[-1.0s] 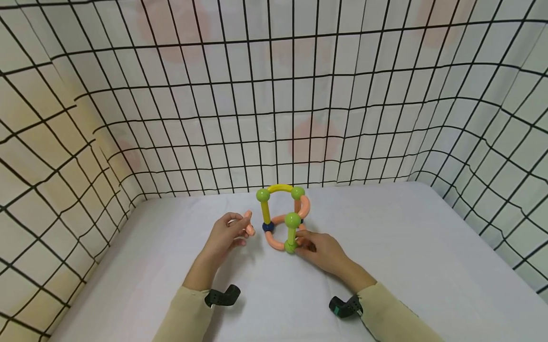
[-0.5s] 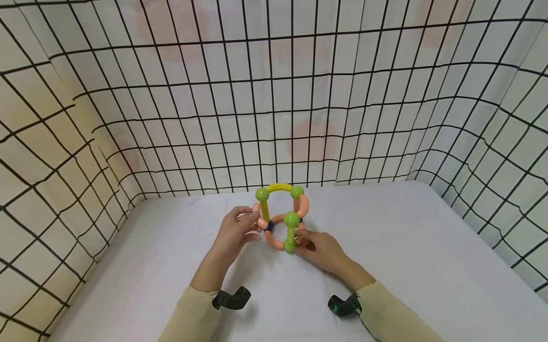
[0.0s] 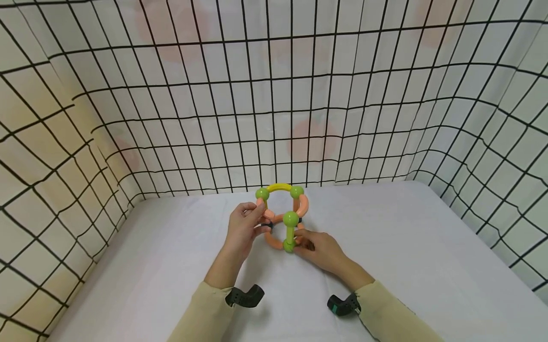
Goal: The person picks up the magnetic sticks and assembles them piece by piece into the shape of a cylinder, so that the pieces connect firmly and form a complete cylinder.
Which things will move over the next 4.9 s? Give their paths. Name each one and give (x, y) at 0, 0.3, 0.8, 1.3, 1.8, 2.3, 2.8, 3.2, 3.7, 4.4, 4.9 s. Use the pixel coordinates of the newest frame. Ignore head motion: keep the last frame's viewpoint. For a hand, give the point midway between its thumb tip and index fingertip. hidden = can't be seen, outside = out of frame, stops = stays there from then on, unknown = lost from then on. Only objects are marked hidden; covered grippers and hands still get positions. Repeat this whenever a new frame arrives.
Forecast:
curved peach magnetic stick: (265, 210) (266, 211) (266, 211) (267, 212) (267, 212) (267, 212) (267, 213) (268, 213) (276, 214) (290, 215) (293, 216)
left hand: (265, 205) (267, 205) (267, 206) (267, 206) (267, 205) (262, 209) (272, 218) (272, 220) (271, 224) (278, 231) (281, 234)
right hand: (296, 242) (296, 241) (292, 237) (290, 235) (290, 237) (291, 241) (291, 244) (292, 243) (300, 238) (310, 231) (311, 229)

